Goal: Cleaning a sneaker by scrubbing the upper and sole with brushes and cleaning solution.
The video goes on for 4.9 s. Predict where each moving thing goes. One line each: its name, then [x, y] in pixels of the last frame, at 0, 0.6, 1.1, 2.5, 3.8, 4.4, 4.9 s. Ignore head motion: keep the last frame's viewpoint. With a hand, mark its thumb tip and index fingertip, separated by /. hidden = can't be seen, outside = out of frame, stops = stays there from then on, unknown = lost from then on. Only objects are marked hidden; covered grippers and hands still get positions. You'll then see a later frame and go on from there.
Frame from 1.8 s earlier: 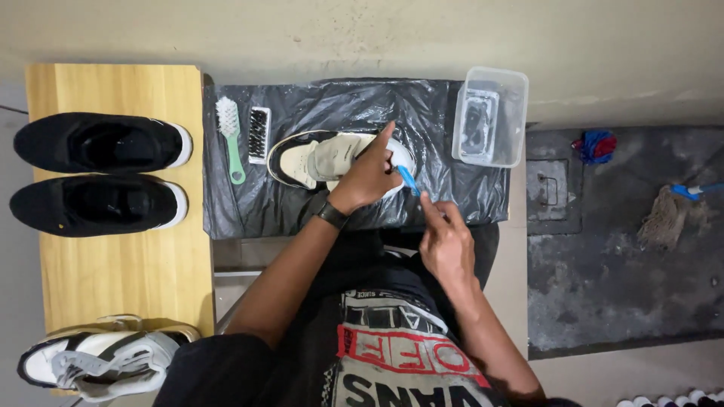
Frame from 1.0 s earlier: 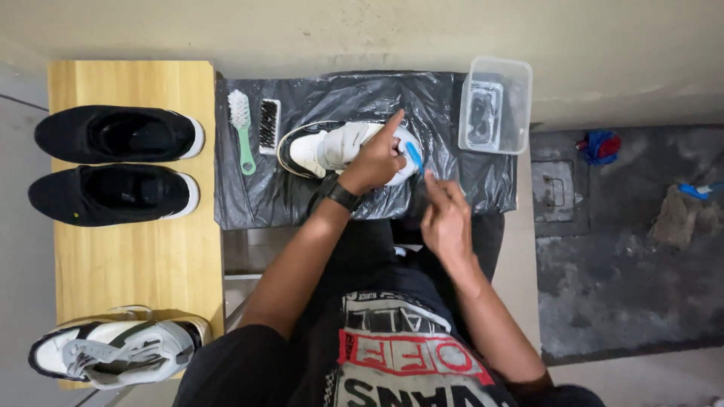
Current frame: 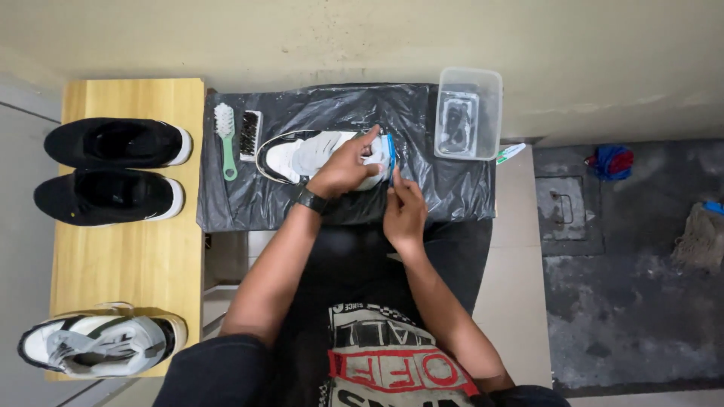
blue toothbrush: [394, 161] [400, 172] [397, 169] [403, 163] [400, 157] [372, 204] [394, 166]
left hand: [379, 167]/[375, 124] [373, 166]/[377, 123] [374, 166]/[377, 124] [372, 148]/[375, 128] [372, 127]/[384, 137] [385, 140]/[390, 134] [387, 127]/[390, 144]
right hand: [392, 192]/[396, 169] [398, 202]/[402, 181] [393, 197]/[399, 178] [396, 189]/[407, 164] [404, 185]/[404, 159] [378, 226]/[374, 205] [394, 192]/[396, 168]

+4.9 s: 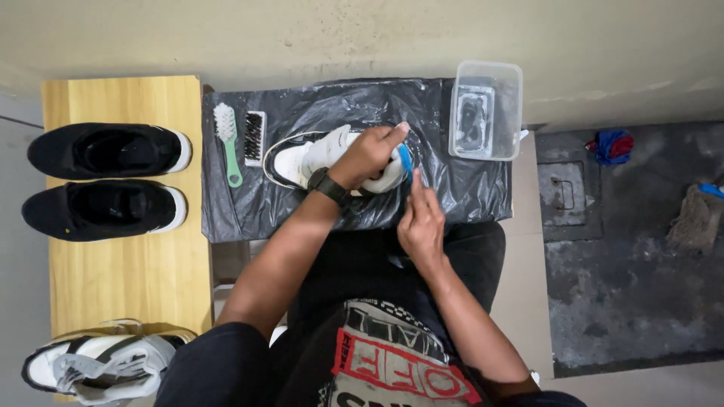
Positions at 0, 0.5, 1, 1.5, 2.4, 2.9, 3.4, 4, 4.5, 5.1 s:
blue toothbrush: [411, 171] [382, 201] [388, 195] [413, 212] [400, 200] [415, 203] [360, 195] [416, 202] [408, 200] [398, 197]
left hand: [404, 130]/[405, 147] [421, 151]/[402, 136] [401, 182]/[404, 151] [399, 175]/[400, 173] [413, 169]/[411, 173] [405, 192]/[395, 185] [433, 173]/[406, 182] [422, 160]/[394, 176] [408, 192]/[407, 178] [413, 160]/[403, 163]
right hand: [411, 198]/[414, 173] [394, 226]/[387, 202] [406, 211]/[390, 199] [424, 221]/[423, 213] [403, 198]/[405, 201] [422, 207]/[425, 208] [400, 203]/[401, 210] [423, 204]/[426, 206] [404, 203]/[406, 206] [402, 199]/[404, 199]

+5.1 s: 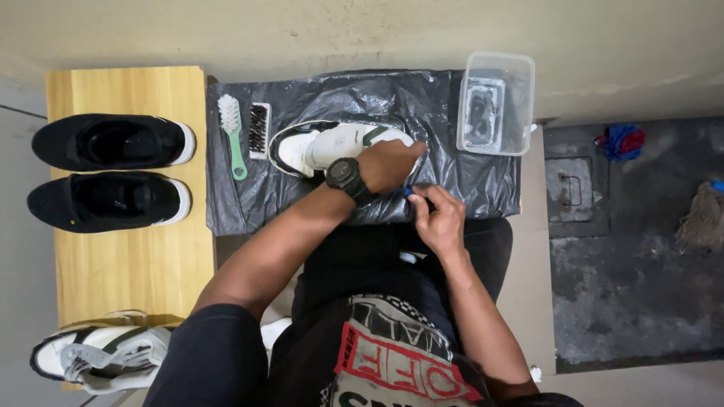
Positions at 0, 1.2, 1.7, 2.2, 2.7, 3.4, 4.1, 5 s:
white and black sneaker with cream sole: [342, 149] [340, 156] [354, 154] [364, 157] stops
blue toothbrush: [407, 192] [420, 174] [402, 201] [391, 214] [384, 212] [366, 198] [354, 179] [354, 189]
left hand: [423, 155]/[413, 157] [354, 185]/[360, 189] [349, 195]/[353, 195] [354, 195]/[342, 175] [342, 181]/[337, 156] stops
right hand: [411, 194]/[413, 195] [451, 209]/[442, 196] [446, 223]/[429, 214] [395, 239]/[393, 227] [388, 243]/[386, 225] [360, 240]/[362, 219] [353, 200]/[357, 183] [342, 240]/[344, 219]

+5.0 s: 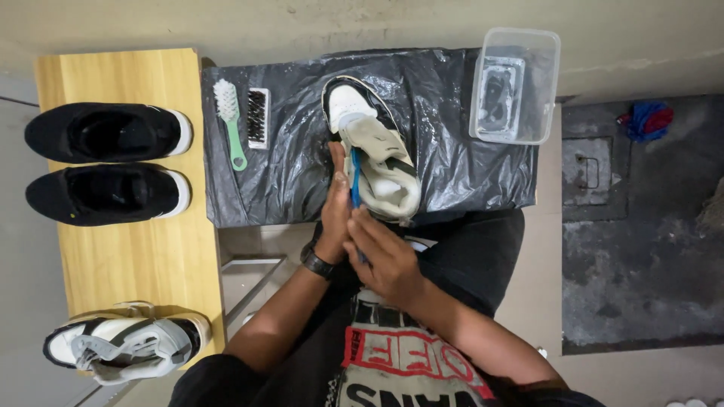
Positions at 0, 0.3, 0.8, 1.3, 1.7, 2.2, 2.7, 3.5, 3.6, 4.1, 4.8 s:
blue toothbrush: [355, 188] [391, 198] [360, 196] [372, 211] [396, 212] [385, 213] [389, 197] [403, 211] [397, 209] [357, 197] [391, 201]
left hand: [341, 174]/[337, 146] [340, 179]/[353, 146] [342, 173]/[346, 173] [345, 174]/[343, 178] [359, 179]/[355, 174] [355, 178]/[351, 179] [364, 157]/[359, 168] [368, 163]/[356, 175] [370, 168]/[355, 176] [382, 185]/[364, 155] [377, 181]/[369, 156]
right hand: [344, 241]/[345, 220] [393, 245]/[398, 223] [359, 252]/[359, 230] [378, 269]/[375, 251] [412, 266]/[406, 244] [385, 262]/[384, 242] [391, 252]/[391, 229] [406, 264]/[408, 250] [400, 266]/[404, 252] [352, 259]/[354, 236] [420, 241]/[402, 211]

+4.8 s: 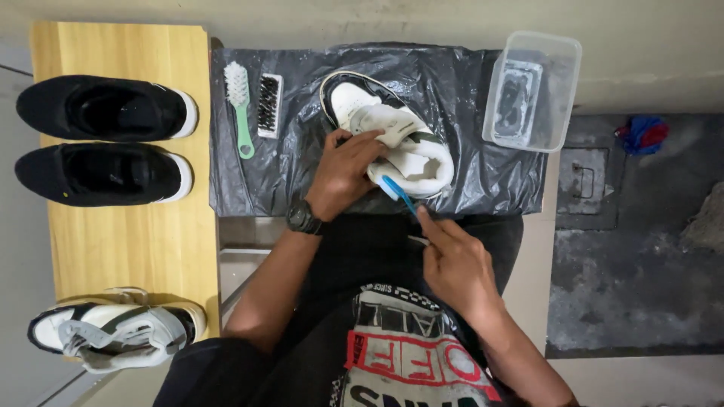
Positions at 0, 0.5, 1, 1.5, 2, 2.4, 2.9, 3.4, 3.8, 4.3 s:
blue toothbrush: [407, 200] [380, 184] [418, 203] [389, 188] [431, 202] [406, 183] [442, 173] [534, 139] [543, 116] [513, 87]
left hand: [391, 179]/[386, 152] [392, 174]/[389, 148] [398, 177]/[392, 147] [391, 178]/[392, 139] [396, 189]/[394, 144] [401, 184]/[396, 149] [400, 185]/[398, 155] [442, 206]/[441, 159] [445, 190]/[444, 172] [341, 204]/[332, 165]
right hand: [435, 243]/[418, 211] [392, 223]/[383, 193] [443, 244]/[426, 212] [396, 220]/[392, 190] [456, 256]/[443, 215] [424, 227]/[411, 195] [476, 200]/[493, 201] [546, 181]/[546, 146] [554, 153]/[553, 130] [529, 118]/[517, 99]

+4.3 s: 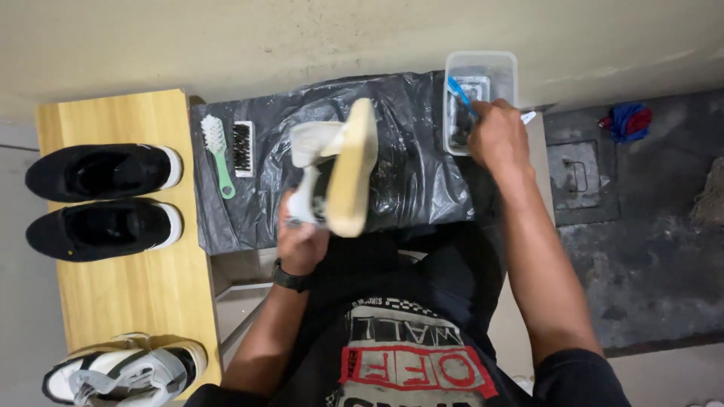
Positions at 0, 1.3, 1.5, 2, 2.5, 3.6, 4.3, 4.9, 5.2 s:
white and black sneaker with cream sole: [339, 167] [309, 160] [316, 158] [332, 151] [330, 147] [326, 150] [326, 151] [330, 151] [332, 148]
blue toothbrush: [465, 99] [464, 97] [465, 98] [434, 123] [337, 167] [340, 142] [320, 200] [375, 103] [333, 156]
left hand: [312, 229]/[299, 194] [316, 209]/[257, 177] [321, 215]/[268, 169] [337, 206]/[284, 165] [334, 204]/[283, 164] [331, 204]/[280, 161] [326, 207]/[278, 162] [334, 204]/[287, 165] [333, 203]/[287, 164]
right hand: [485, 125]/[471, 110] [482, 128]/[473, 112] [483, 125]/[473, 112] [449, 154]/[446, 139] [355, 186]/[347, 181] [359, 167]/[347, 158] [352, 207]/[336, 205] [389, 130]/[384, 122] [360, 174]/[350, 172]

